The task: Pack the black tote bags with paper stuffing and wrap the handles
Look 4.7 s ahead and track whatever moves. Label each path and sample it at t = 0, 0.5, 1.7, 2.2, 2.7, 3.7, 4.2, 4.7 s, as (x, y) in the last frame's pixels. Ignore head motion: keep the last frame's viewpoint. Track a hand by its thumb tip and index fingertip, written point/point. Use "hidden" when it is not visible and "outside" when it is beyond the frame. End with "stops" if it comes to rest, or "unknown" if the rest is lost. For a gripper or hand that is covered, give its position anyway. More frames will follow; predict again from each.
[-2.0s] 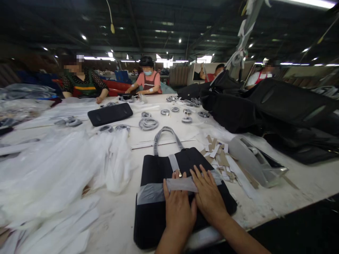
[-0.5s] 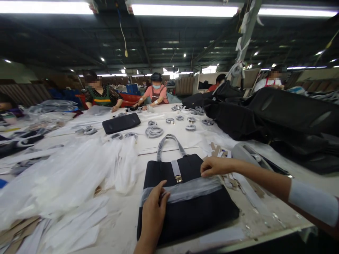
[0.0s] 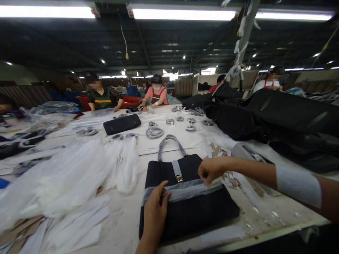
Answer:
piece of clear tape: hidden hidden hidden hidden hidden hidden (293, 161) (297, 186)
left hand: (167, 192)/(167, 183) (166, 188)/(165, 181) (173, 196)/(176, 187) (202, 207)/(189, 184) (190, 208)/(186, 186) (186, 207)/(185, 189) stops
right hand: (210, 186)/(207, 182) (214, 179)/(210, 178) (211, 181)/(204, 180) stops

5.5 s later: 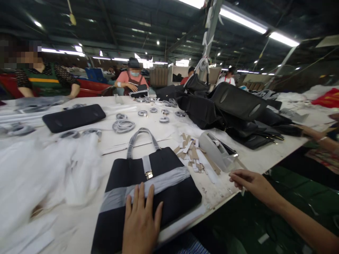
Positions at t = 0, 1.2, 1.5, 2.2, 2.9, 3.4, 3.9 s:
left hand: (158, 203)/(153, 185) (159, 201)/(148, 189) (159, 202)/(149, 190) (157, 206)/(147, 194) stops
right hand: (232, 176)/(230, 178) (146, 178)/(148, 179) (145, 183)/(149, 182) (133, 195)/(139, 193) (132, 198)/(137, 196) (123, 202)/(124, 199) (100, 205)/(84, 195)

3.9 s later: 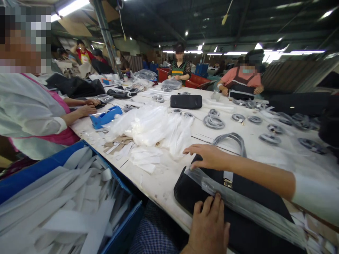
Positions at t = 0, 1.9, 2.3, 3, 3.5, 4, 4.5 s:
white foam strip: hidden (96, 233) (88, 214) outside outside (326, 192) (314, 183)
left hand: (232, 225)/(224, 200) (106, 214)/(98, 203) (89, 203)/(88, 195) (298, 205)/(306, 209) (300, 195)/(292, 196) (305, 189)/(297, 190) (307, 189)/(297, 187)

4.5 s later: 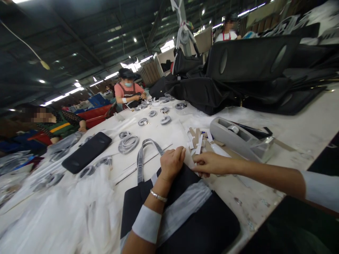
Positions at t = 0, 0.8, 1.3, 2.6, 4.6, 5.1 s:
black tote bag: (177, 212) (173, 213) (181, 184) (182, 183) (163, 194) (162, 191)
white foam strip: (182, 143) (183, 151) (183, 153) (185, 155) hidden hidden
left hand: (184, 150)/(183, 151) (180, 148)/(179, 150) (179, 149)/(177, 149) (183, 150)/(183, 153) (191, 158)/(188, 161) (189, 156)/(187, 159)
right hand: (195, 171)/(199, 172) (215, 202)/(213, 208) (211, 202)/(210, 206) (206, 197)/(205, 195) unknown

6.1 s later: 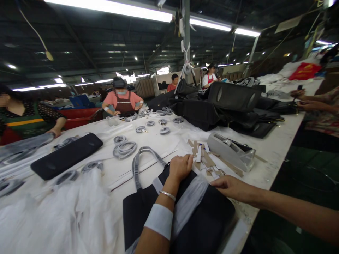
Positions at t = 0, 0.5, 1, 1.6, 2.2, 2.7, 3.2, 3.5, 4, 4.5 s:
black tote bag: (177, 215) (176, 215) (176, 214) (179, 209) (176, 208) (174, 210) (172, 210) (175, 214) (176, 212) (177, 211)
left hand: (192, 157)/(190, 160) (190, 157)/(188, 159) (190, 157)/(189, 158) (177, 149)/(181, 149) (178, 149)/(182, 149) (179, 149)/(183, 149) (191, 152)/(193, 156) (218, 176)/(214, 179) (229, 192)/(220, 192) (223, 186)/(212, 190)
right hand: (211, 194)/(204, 198) (226, 196)/(226, 198) (216, 191)/(218, 197) (191, 170)/(194, 173) (185, 167)/(189, 171) (182, 168)/(186, 169) (214, 177)/(214, 181) (228, 192)/(217, 186) (223, 194)/(219, 192) (216, 192)/(212, 190)

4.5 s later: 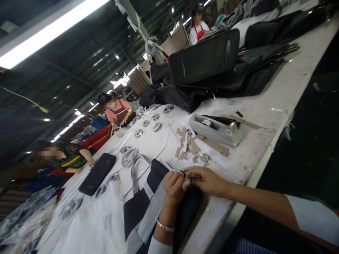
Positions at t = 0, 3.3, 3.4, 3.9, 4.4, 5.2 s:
black tote bag: (159, 208) outside outside outside (151, 225) (143, 226)
white foam strip: hidden outside outside (116, 227) (84, 240) (94, 225)
right hand: (193, 183)/(187, 183) outside outside (115, 237)/(128, 235) (115, 215)/(115, 207) (114, 200)/(125, 198)

